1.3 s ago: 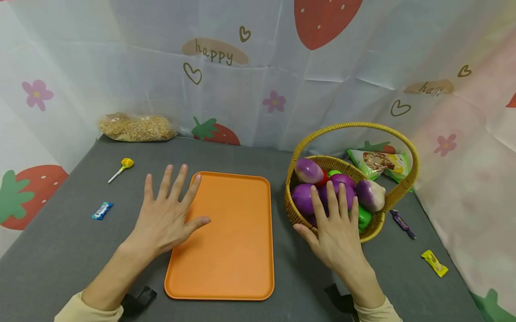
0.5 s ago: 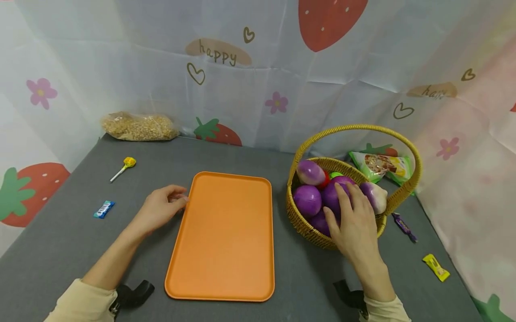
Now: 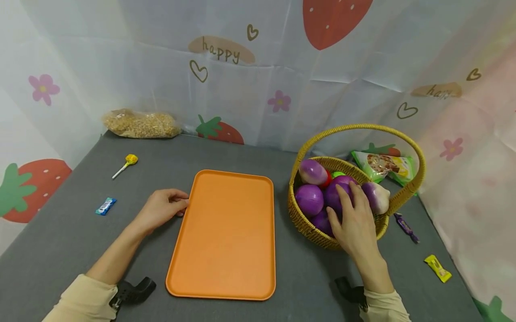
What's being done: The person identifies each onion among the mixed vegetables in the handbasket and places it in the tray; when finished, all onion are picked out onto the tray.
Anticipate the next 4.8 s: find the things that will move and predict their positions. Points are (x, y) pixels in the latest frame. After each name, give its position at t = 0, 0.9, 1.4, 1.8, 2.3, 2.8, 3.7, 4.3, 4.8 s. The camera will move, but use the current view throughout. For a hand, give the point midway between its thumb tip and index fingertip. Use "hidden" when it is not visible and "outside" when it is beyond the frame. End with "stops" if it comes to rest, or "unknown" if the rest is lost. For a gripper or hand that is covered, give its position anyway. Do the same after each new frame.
purple onion: (339, 194) (339, 194) (338, 194) (318, 201) (274, 226) (255, 246) stops
right hand: (325, 195) (325, 195) (324, 193) (305, 202) (264, 227) (246, 243) (248, 246) (252, 245) (251, 244)

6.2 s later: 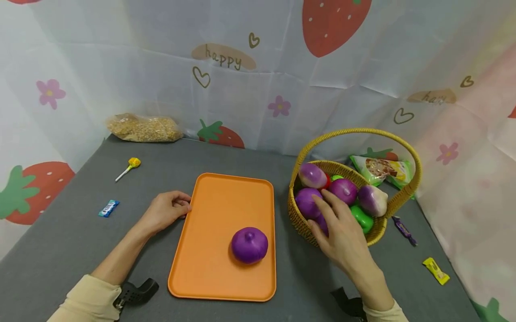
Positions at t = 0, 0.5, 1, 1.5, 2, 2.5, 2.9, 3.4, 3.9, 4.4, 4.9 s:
white and purple onion: (372, 200) (372, 200) (369, 198) (369, 198) (362, 197) (304, 233) (278, 258) (263, 255) (257, 257) (256, 251) (255, 242)
right hand: (304, 206) (350, 189) (356, 192) (357, 194) (348, 194) (297, 234) (275, 260) (262, 257) (254, 260) (255, 250) (252, 241)

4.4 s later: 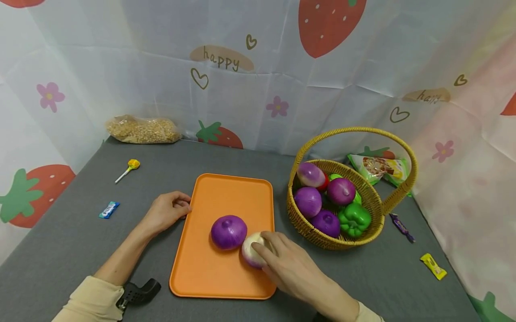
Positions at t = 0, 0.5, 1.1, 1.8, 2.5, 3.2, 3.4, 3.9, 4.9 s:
white and purple onion: (256, 250) (255, 240) (253, 234) stops
right hand: (255, 249) (252, 240) (251, 233) (251, 233) (253, 231) (294, 193) (291, 194) (292, 195) (301, 194)

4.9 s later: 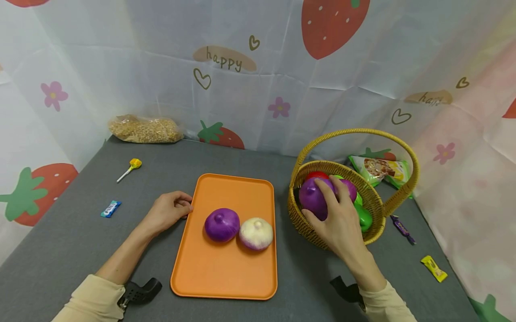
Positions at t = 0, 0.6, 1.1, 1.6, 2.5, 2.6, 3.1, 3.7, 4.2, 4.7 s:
purple onion: (317, 198) (283, 232) (273, 253) (264, 249) (255, 241) (256, 239) stops
right hand: (302, 195) (271, 228) (263, 248) (257, 245) (250, 240) (251, 240) (254, 236) (255, 234) (254, 233) (255, 230)

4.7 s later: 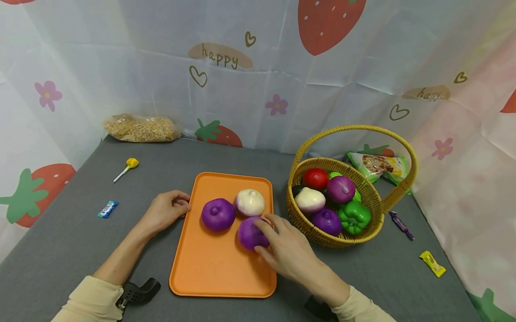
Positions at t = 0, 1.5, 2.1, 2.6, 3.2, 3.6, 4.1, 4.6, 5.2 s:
purple onion: (254, 233) (251, 209) stops
white and purple onion: (310, 200) (307, 200) (299, 205) (273, 241) (266, 262) (265, 250) (260, 243) stops
right hand: (253, 229) (298, 193) (290, 198) (268, 238) (262, 257) (262, 248) (257, 241) (253, 237) (253, 236)

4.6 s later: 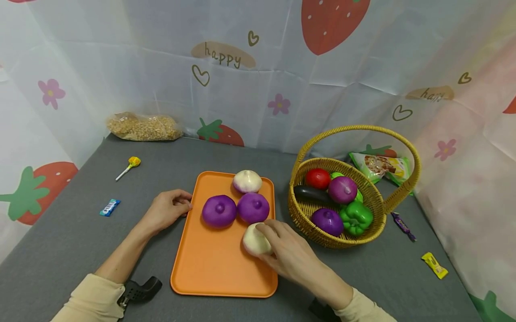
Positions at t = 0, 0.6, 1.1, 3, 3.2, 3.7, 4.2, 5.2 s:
dark purple onion: (327, 222) (327, 222) (327, 222) (323, 218) (323, 218) (322, 202) (292, 230) (267, 245)
right hand: (255, 236) (255, 236) (254, 237) (311, 213) (312, 212) (310, 197) (283, 227) (259, 243)

